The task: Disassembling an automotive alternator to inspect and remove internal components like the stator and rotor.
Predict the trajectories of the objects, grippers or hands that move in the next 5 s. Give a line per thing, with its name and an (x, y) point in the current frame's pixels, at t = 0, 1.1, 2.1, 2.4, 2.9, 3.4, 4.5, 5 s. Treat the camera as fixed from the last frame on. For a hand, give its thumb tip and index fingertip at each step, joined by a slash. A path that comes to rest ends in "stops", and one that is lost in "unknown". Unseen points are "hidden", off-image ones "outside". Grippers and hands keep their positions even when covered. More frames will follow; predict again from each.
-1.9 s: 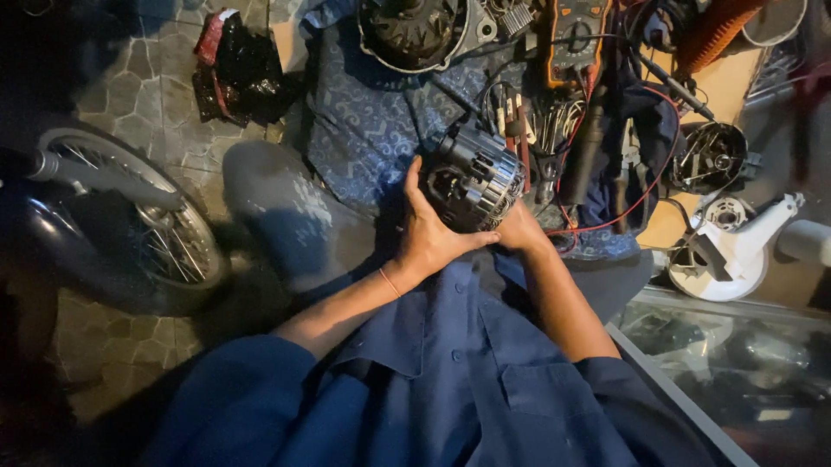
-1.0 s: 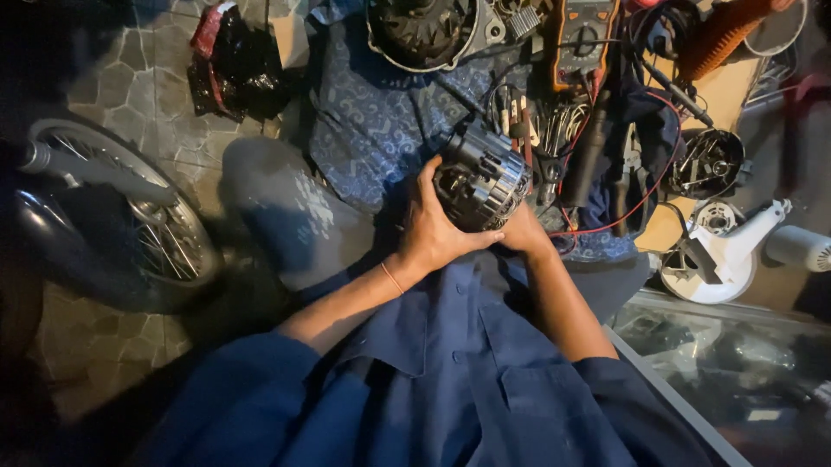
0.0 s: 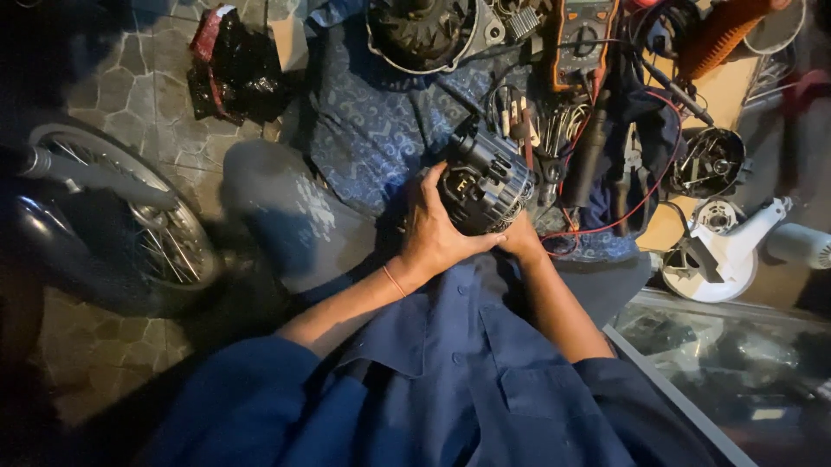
alternator rear housing with stator: (484, 182) (485, 184) (485, 185) (485, 185) (483, 185) (449, 168) (439, 147) (436, 147)
left hand: (503, 240)/(444, 160) (465, 188)/(450, 167) (465, 209)/(421, 160) (475, 205)/(433, 153) (427, 162)/(431, 156) (473, 210)/(399, 149) (403, 140)/(395, 130) (397, 181)/(396, 142)
right hand: (465, 214)/(463, 206) (467, 211)/(466, 207) (465, 209)/(464, 209) (465, 210)/(464, 212) (465, 209)/(464, 213) (455, 191)/(454, 198) (449, 135)/(448, 143) (426, 145)/(429, 152)

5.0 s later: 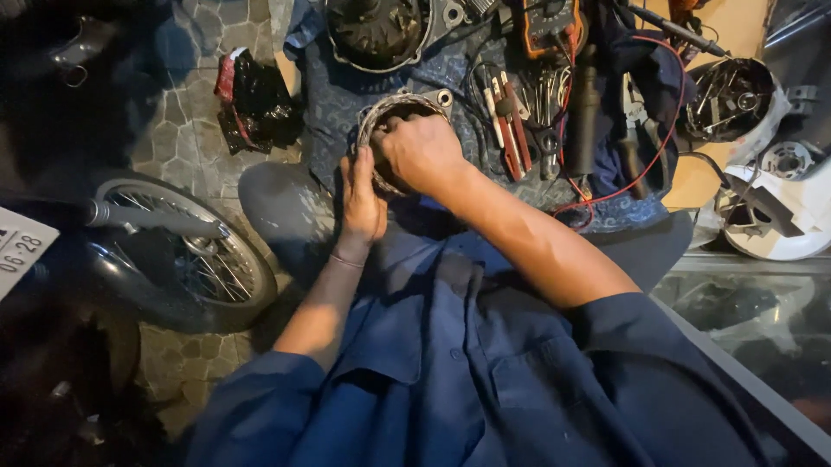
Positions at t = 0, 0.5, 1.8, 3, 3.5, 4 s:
alternator rear housing with stator: (405, 144) (404, 145) (402, 154) (409, 160) stops
left hand: (380, 183)/(368, 147) (383, 194)/(367, 148) (372, 163)/(356, 143) (411, 173)/(362, 145) (403, 169)/(362, 147) (386, 158)/(362, 145)
right hand: (391, 144)/(399, 150) (415, 135)/(426, 139) (407, 153)/(426, 114) (428, 160)/(419, 160) (426, 158)/(412, 152) (400, 183)/(396, 160)

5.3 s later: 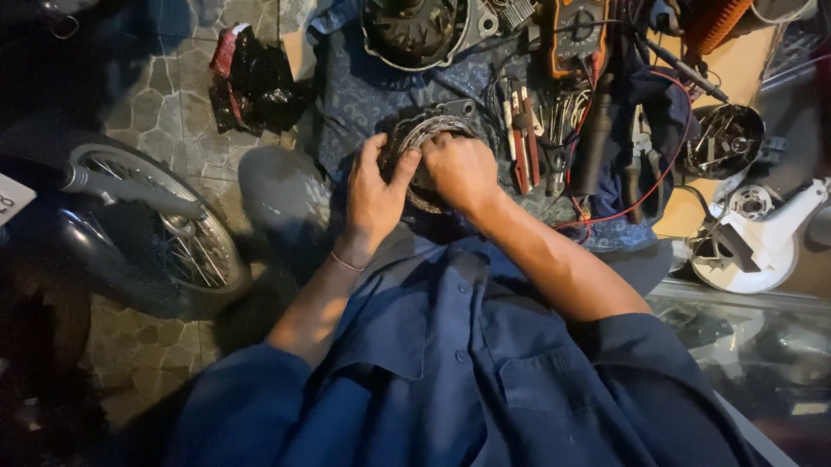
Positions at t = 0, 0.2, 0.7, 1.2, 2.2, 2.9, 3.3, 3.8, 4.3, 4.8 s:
alternator rear housing with stator: (434, 158) (433, 157) (432, 157) (421, 159) (444, 168) (441, 179) (441, 178) (435, 179) stops
left hand: (417, 154)/(388, 137) (420, 154)/(388, 137) (420, 158)/(386, 137) (407, 187)/(371, 124) (444, 196)/(399, 154) (434, 172)/(410, 131) (438, 173)/(411, 128) (426, 165)/(408, 129) (410, 163)/(404, 133) (407, 163)/(404, 136)
right hand: (442, 155)/(435, 150) (442, 155)/(437, 150) (453, 173)/(445, 172) (460, 156)/(444, 114) (478, 191)/(482, 161) (461, 185)/(445, 156) (468, 158)/(458, 155) (464, 161)/(448, 161) (448, 153)/(462, 141) (433, 182)/(456, 152)

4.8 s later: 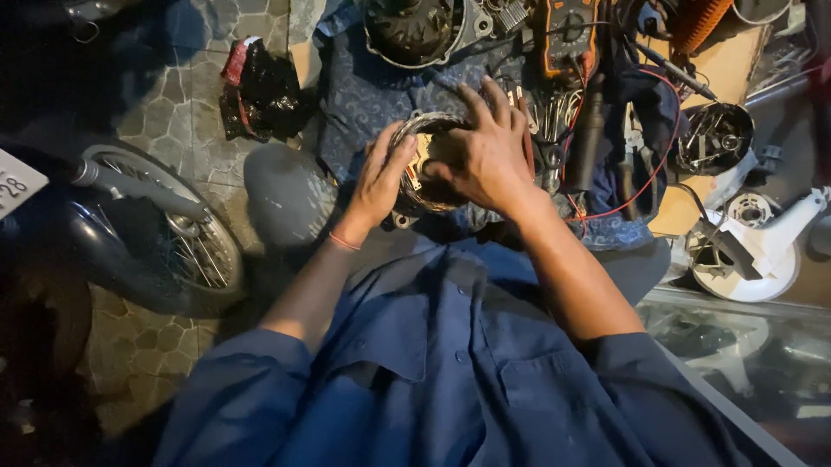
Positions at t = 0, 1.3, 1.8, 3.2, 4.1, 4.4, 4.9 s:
alternator rear housing with stator: (434, 162) (448, 166) (451, 169) (444, 168) (445, 171) (450, 175) (464, 183)
left hand: (407, 149)/(405, 127) (435, 147)/(413, 121) (442, 157)/(418, 124) (432, 161)/(411, 132) (428, 159)/(405, 138) (445, 171)/(410, 143) (431, 143)/(436, 157)
right hand: (432, 171)/(454, 143) (469, 156)/(477, 128) (468, 142)/(479, 127) (459, 148)/(461, 142) (470, 163)/(477, 134) (475, 163)/(476, 133) (475, 159)/(471, 129)

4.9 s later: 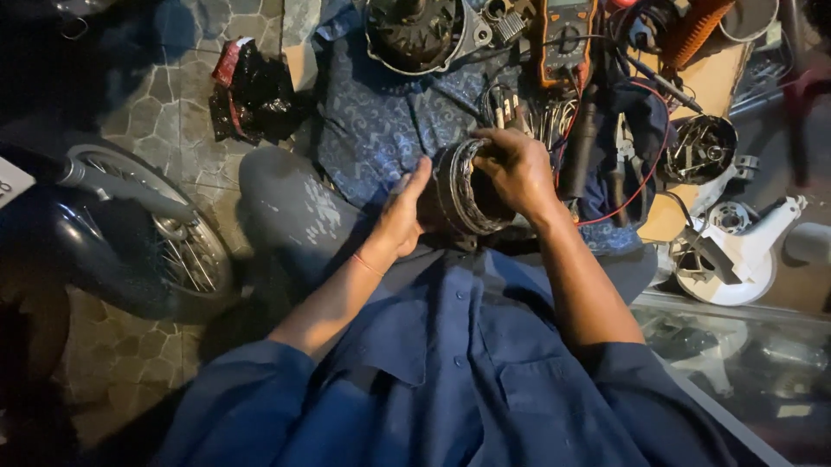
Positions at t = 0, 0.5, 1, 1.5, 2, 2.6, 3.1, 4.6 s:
alternator rear housing with stator: (465, 188) (456, 176) (471, 171) (479, 166) (448, 181) (452, 168) (454, 165) (443, 175)
left hand: (434, 147)/(437, 161) (473, 209)/(421, 157) (486, 215)/(424, 144) (459, 213)/(425, 162) (464, 167)/(418, 148) (441, 179)/(419, 135) (428, 179)/(414, 127) (454, 194)/(405, 167)
right hand: (476, 164)/(472, 135) (472, 144)/(464, 126) (478, 144)/(473, 126) (483, 143)/(481, 122) (453, 159)/(426, 133) (483, 170)/(478, 144) (481, 148)/(479, 109) (434, 196)/(437, 179)

